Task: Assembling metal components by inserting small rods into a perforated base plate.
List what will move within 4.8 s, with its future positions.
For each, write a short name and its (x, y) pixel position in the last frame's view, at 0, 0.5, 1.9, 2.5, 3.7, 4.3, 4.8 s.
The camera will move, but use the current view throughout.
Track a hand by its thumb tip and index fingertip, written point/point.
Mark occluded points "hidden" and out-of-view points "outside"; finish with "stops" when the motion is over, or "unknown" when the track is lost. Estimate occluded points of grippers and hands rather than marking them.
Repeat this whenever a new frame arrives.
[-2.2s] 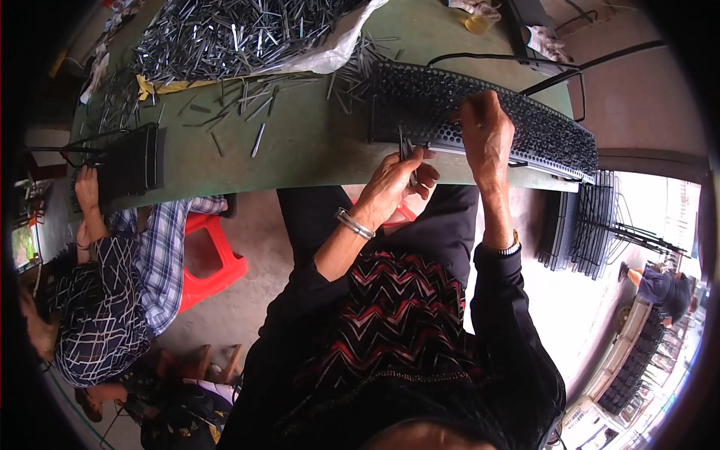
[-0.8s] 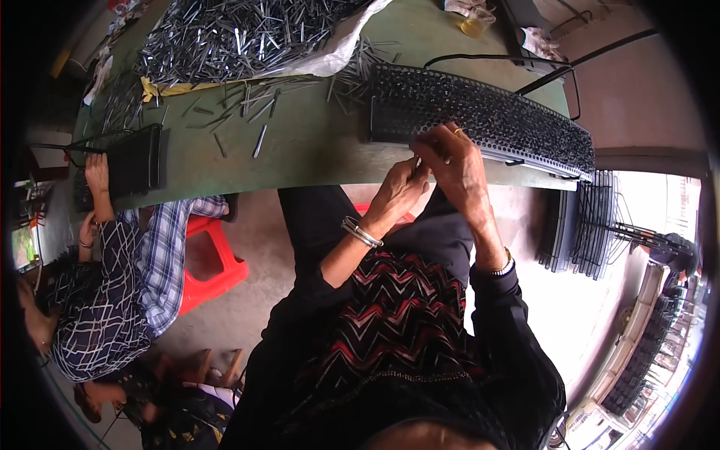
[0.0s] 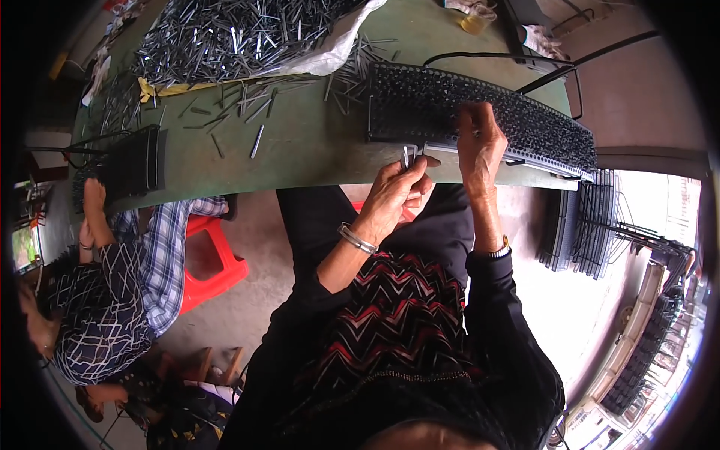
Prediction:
small bunch of metal rods: (411, 156) (414, 163) (411, 171) (414, 171) (420, 170) (420, 173) (415, 170)
left hand: (424, 159)/(435, 167) (430, 166)/(442, 176) (430, 170)/(438, 183) (423, 166)/(436, 180) (425, 166)/(435, 181) (429, 173)/(444, 177) (424, 171)/(433, 181)
right hand: (462, 112)/(463, 109) (454, 124)/(454, 120) (448, 141)/(449, 136) (474, 126)/(473, 122) (463, 120)/(464, 119) (448, 123)/(449, 119) (448, 118)/(451, 117)

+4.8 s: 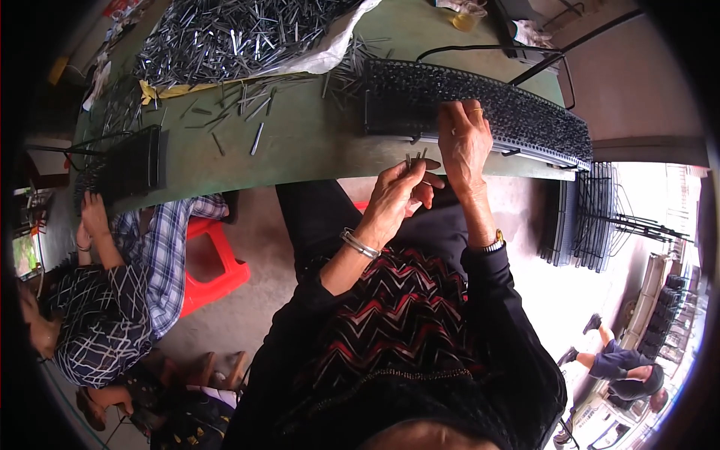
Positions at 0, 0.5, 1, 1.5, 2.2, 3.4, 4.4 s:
small bunch of metal rods: (414, 161) (413, 163) (412, 165) (419, 164) (423, 165) (429, 169) hidden
left hand: (423, 161)/(432, 172) (422, 162)/(436, 170) (422, 164)/(435, 168) (425, 162)/(439, 173) (431, 168)/(443, 178) (433, 166)/(440, 182) (397, 149)/(410, 157)
right hand: (445, 110)/(447, 109) (446, 121)/(450, 118) (475, 123)/(474, 121) (452, 124)/(452, 118) (481, 122)/(480, 118) (441, 157)/(439, 153) (435, 87)/(439, 86)

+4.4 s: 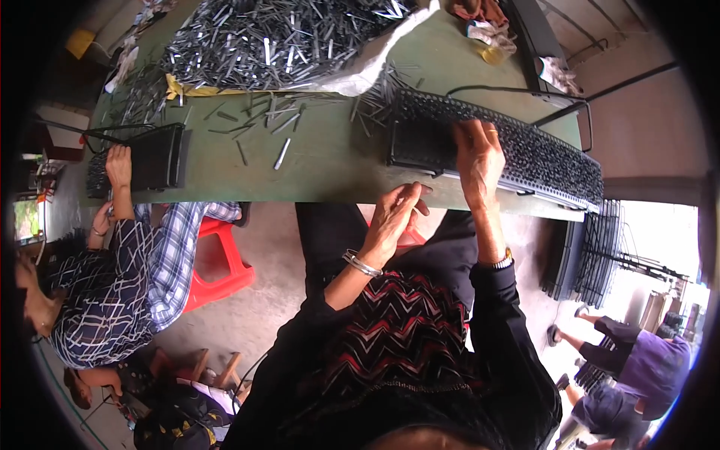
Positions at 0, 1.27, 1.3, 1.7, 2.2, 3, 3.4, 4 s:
left hand: (418, 186)/(429, 193) (336, 89)/(343, 97) (335, 88)/(342, 95) (332, 76)/(344, 77) (322, 58)/(328, 56) (301, 54)/(311, 52) (271, 157)/(248, 156) (296, 137)/(289, 137)
right hand: (461, 128)/(465, 127) (431, 80)/(432, 79) (422, 78)/(427, 77) (382, 102)/(414, 89) (371, 126)/(389, 102) (322, 102)/(319, 94) (362, 131)/(364, 95) (326, 93)/(322, 80)

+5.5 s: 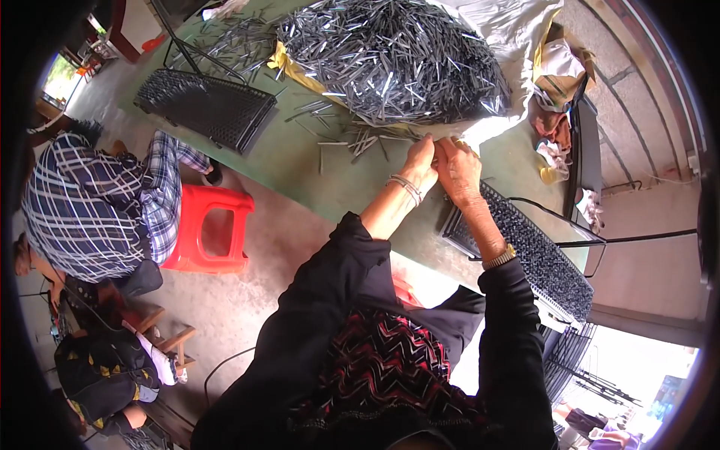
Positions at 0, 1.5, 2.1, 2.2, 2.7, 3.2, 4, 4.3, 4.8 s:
large bunch of metal rods: (436, 155) (430, 170) (407, 205) (411, 209) (400, 199) (375, 214) (387, 223) (391, 226) (391, 220)
left hand: (426, 132)/(440, 136) (435, 171)/(430, 165) (422, 204)/(410, 193) (426, 209)/(415, 199) (417, 194)/(411, 207) (393, 203)/(387, 212) (398, 211)/(404, 215) (400, 214)/(406, 219) (401, 208)/(407, 212)
right hand: (436, 146)/(438, 146) (439, 166)/(447, 148) (415, 192)/(407, 192) (420, 194)/(413, 189) (425, 188)/(422, 186) (396, 172)/(398, 155) (392, 189)/(398, 166) (405, 197)/(409, 174) (405, 196)/(409, 185)

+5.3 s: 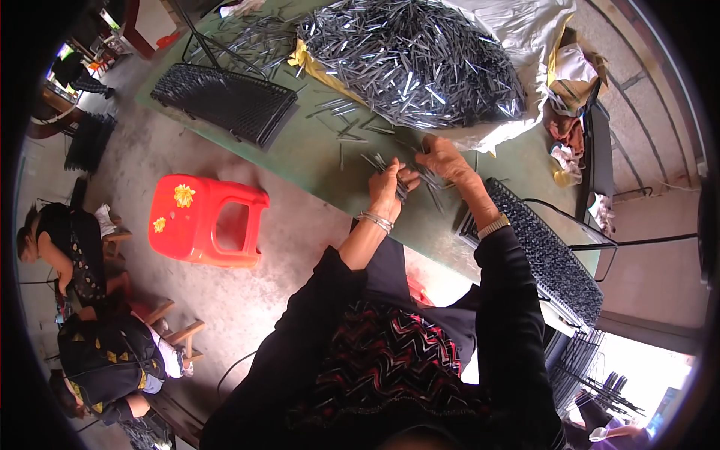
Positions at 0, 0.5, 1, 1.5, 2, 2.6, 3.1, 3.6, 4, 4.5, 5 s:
large bunch of metal rods: (388, 172) (403, 160) (395, 139) (392, 142) (400, 156) (406, 165) (396, 163) (414, 180) (433, 162) (432, 178) (439, 171)
left hand: (397, 158)/(403, 164) (405, 140)/(411, 144) (405, 124)/(405, 136) (403, 132)/(400, 142) (408, 136)/(409, 148) (412, 146)/(415, 150) (401, 140)/(401, 151) (423, 160)/(425, 163) (445, 166)/(439, 168) (439, 183)/(437, 178) (447, 168)/(440, 175)
right hand: (416, 158)/(424, 150) (413, 161)/(415, 160) (420, 185)/(439, 159) (416, 174)/(428, 162) (421, 172)/(431, 170) (428, 162)/(427, 161) (433, 202)/(440, 190) (434, 176)/(438, 177) (446, 151)/(451, 146) (434, 167)/(429, 158) (465, 157)/(458, 149)

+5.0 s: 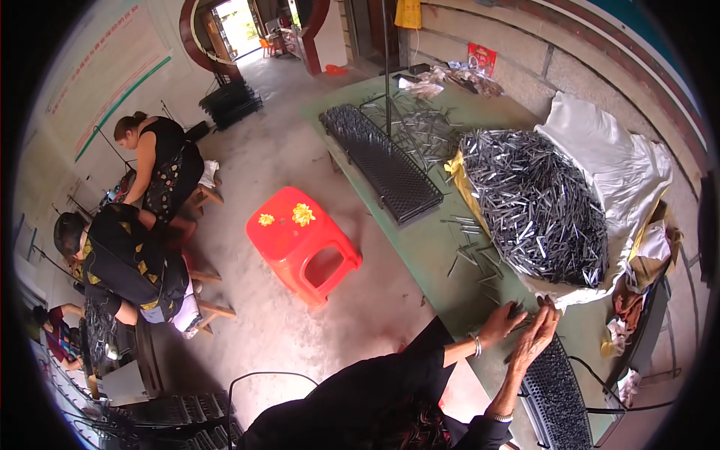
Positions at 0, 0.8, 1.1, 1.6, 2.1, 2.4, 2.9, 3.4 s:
large bunch of metal rods: (516, 312) (518, 313) (507, 319) (476, 303) (451, 311) (464, 319) (487, 355) (495, 363)
left hand: (523, 312)/(516, 315) (534, 322)/(532, 312) (521, 333)/(522, 329) (490, 303)/(486, 307) (467, 310)/(463, 314) (477, 318)/(478, 319) (496, 364)/(493, 367) (504, 374)/(504, 373)
right hand: (541, 309)/(538, 301) (532, 322)/(522, 307) (519, 331)/(509, 317) (510, 324)/(497, 315) (478, 325)/(481, 316) (486, 328)/(490, 328) (506, 359)/(507, 358) (553, 361)/(556, 361)

